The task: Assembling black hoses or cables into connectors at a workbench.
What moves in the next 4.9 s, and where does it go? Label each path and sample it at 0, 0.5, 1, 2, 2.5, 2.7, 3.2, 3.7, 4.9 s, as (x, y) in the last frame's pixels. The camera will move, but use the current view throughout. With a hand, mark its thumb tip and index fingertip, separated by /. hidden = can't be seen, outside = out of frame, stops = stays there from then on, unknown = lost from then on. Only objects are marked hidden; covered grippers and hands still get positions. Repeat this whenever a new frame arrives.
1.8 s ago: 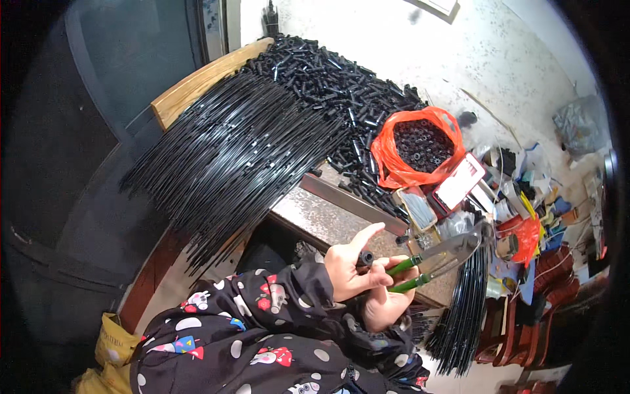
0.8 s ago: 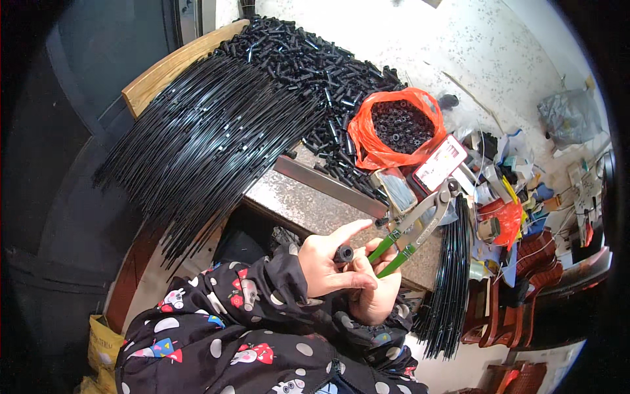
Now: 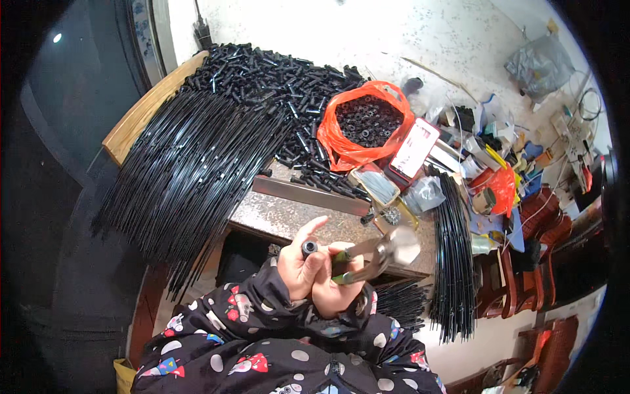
green-handled pincers: (372, 258) (361, 253) (351, 245) (334, 278) (329, 285) (327, 292) (336, 285) (326, 274) (357, 238)
black rib assembly with plastic connector: (309, 248) (301, 243) (300, 240) (283, 240) (286, 241) (286, 249) (289, 248) (276, 231) hidden
left hand: (322, 259)/(317, 219) (310, 252)/(314, 215) (310, 245)/(318, 221) (316, 277)/(317, 222) (322, 275)/(319, 227) (323, 279)/(320, 241) (322, 262)/(308, 242) (320, 252)/(307, 225) (188, 162)/(241, 109)
right hand: (319, 255)/(331, 247) (311, 253)/(321, 241) (311, 253)/(325, 241) (338, 307)/(325, 289) (338, 313)/(329, 297) (342, 322)/(322, 295) (355, 316)/(342, 286) (333, 303)/(327, 270) (359, 290)/(369, 254)

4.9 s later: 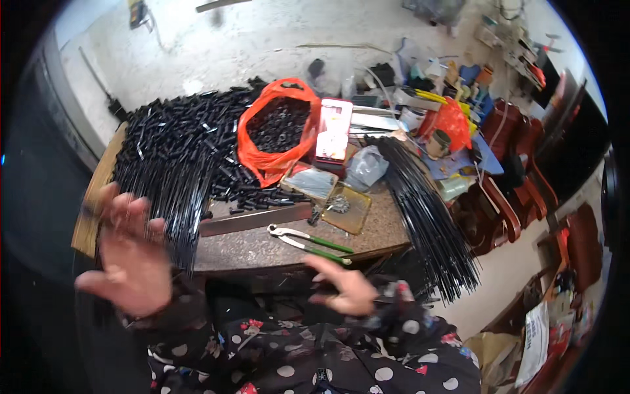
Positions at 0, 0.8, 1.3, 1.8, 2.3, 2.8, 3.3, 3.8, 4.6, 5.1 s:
small bundle of thin black ribs: hidden hidden hidden hidden (146, 223) (152, 238) (126, 117) (200, 140) (250, 161) (263, 197)
left hand: (98, 258)/(121, 197) (319, 221)/(312, 217) (181, 235)/(179, 236) (166, 250)/(160, 245) (154, 250)/(147, 249) (144, 251)/(139, 255) (151, 131)/(144, 130) (226, 174)/(223, 171) (179, 251)/(173, 251) (177, 246)/(175, 242)
right hand: (320, 295)/(315, 257) (424, 218)/(435, 197) (430, 213)/(441, 197) (350, 250)/(345, 228) (316, 251)/(306, 245) (317, 252)/(309, 247) (321, 251)/(314, 246) (285, 280)/(276, 247) (280, 234)/(270, 233) (284, 254)/(277, 253)

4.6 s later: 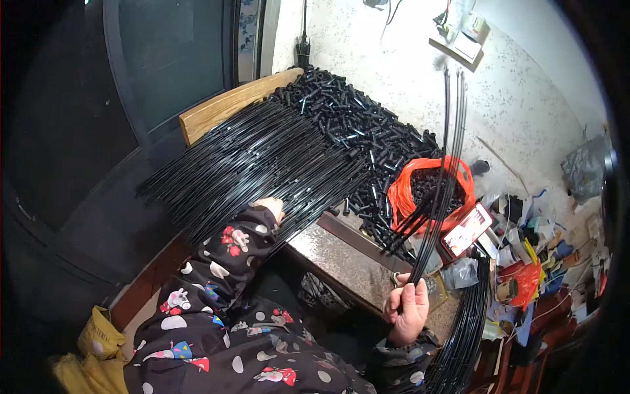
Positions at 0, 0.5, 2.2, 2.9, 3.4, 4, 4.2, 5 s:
small bundle of thin black ribs: (435, 219) (413, 247) (366, 282) (358, 279) (358, 275) (369, 271) (373, 270) (389, 254)
left hand: (282, 213)/(276, 208) (283, 207)/(282, 202) (355, 298)/(369, 288) (344, 310)/(366, 309) (350, 311)/(368, 308) (355, 305)/(377, 298) (363, 307)/(383, 296) (384, 293)/(398, 290)
right hand: (412, 285)/(403, 278) (393, 298)/(386, 292) (427, 238)/(408, 231) (407, 241)/(394, 229) (402, 254)/(380, 243) (368, 304)/(371, 282) (376, 310)/(372, 279) (421, 259)/(425, 257)

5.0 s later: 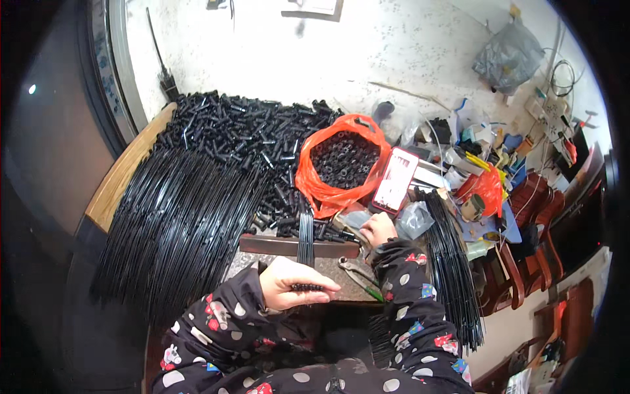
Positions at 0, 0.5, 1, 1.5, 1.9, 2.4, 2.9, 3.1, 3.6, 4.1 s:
small bundle of thin black ribs: (306, 258) (298, 267) (304, 280) (302, 272) (299, 271) (303, 282) (302, 282) (296, 284) (296, 287) (296, 293)
thin silver wire: hidden (337, 271) (345, 287) (337, 295) (329, 298) (316, 333) (308, 352) (313, 309) (295, 367) (308, 374)
left hand: (322, 298)/(335, 288) (320, 283)/(330, 273) (330, 292)/(340, 281) (331, 310)/(345, 290) (325, 312)/(339, 288) (327, 310)/(334, 275) (302, 320)/(310, 287) (301, 332)/(302, 290) (298, 330)/(302, 288) (298, 327)/(304, 287)
right hand: (364, 229)/(366, 225) (351, 279)/(345, 265) (360, 297)/(350, 282) (359, 298)/(342, 288) (352, 301)/(333, 288) (333, 299)/(312, 285) (356, 221)/(358, 219) (363, 230)/(364, 227) (308, 269)/(302, 262) (342, 217)/(338, 214)

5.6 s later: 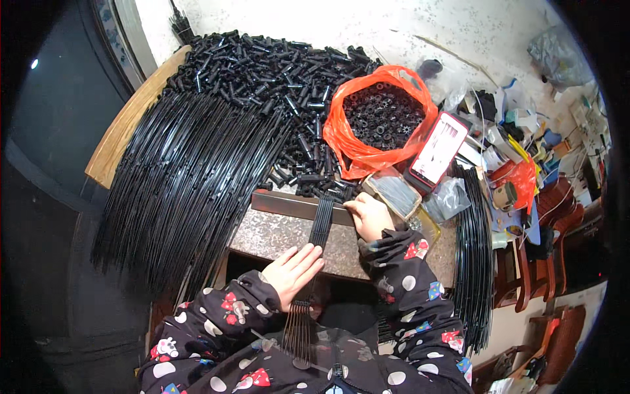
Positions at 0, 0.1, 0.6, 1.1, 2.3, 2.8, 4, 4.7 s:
thin silver wire: (289, 353) (289, 353) (290, 355) (294, 354) (307, 345) (309, 347) (306, 364) (307, 364)
right hand: (352, 210)/(347, 205) (353, 211)/(349, 206) (353, 212)/(349, 205) (356, 211)/(348, 204) (370, 209)/(362, 202) (364, 210)/(354, 204) (397, 199)/(401, 195) (357, 213)/(352, 208)

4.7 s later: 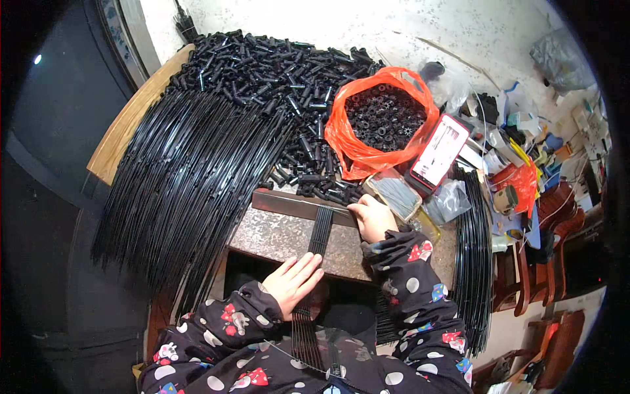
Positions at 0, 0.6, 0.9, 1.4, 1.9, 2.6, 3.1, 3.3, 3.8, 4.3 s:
small bundle of thin black ribs: (312, 266) (312, 267) (311, 265) (310, 269) (314, 263) (310, 278) (403, 365) (293, 271) (446, 281) (352, 327)
thin silver wire: (304, 363) (306, 368) (309, 364) (323, 363) (321, 349) hidden hidden hidden hidden hidden
thin silver wire: (340, 208) (335, 207) (331, 206) (353, 210) (341, 206) hidden hidden hidden hidden hidden
left hand: (306, 309)/(320, 270) (301, 307)/(320, 270) (304, 309)/(320, 270) (298, 311)/(321, 269) (299, 311)/(321, 269) (313, 314)/(324, 274) (329, 311)/(344, 302) (317, 263)/(318, 269) (358, 350)/(376, 326) (338, 343)/(370, 321)
right hand: (355, 214)/(351, 208) (352, 210)/(347, 206) (352, 207)/(349, 204) (366, 214)/(366, 209) (363, 208)/(353, 205) (318, 319)/(300, 292) outside (325, 305)/(312, 296) (460, 270)/(443, 253) (338, 280)/(327, 277)

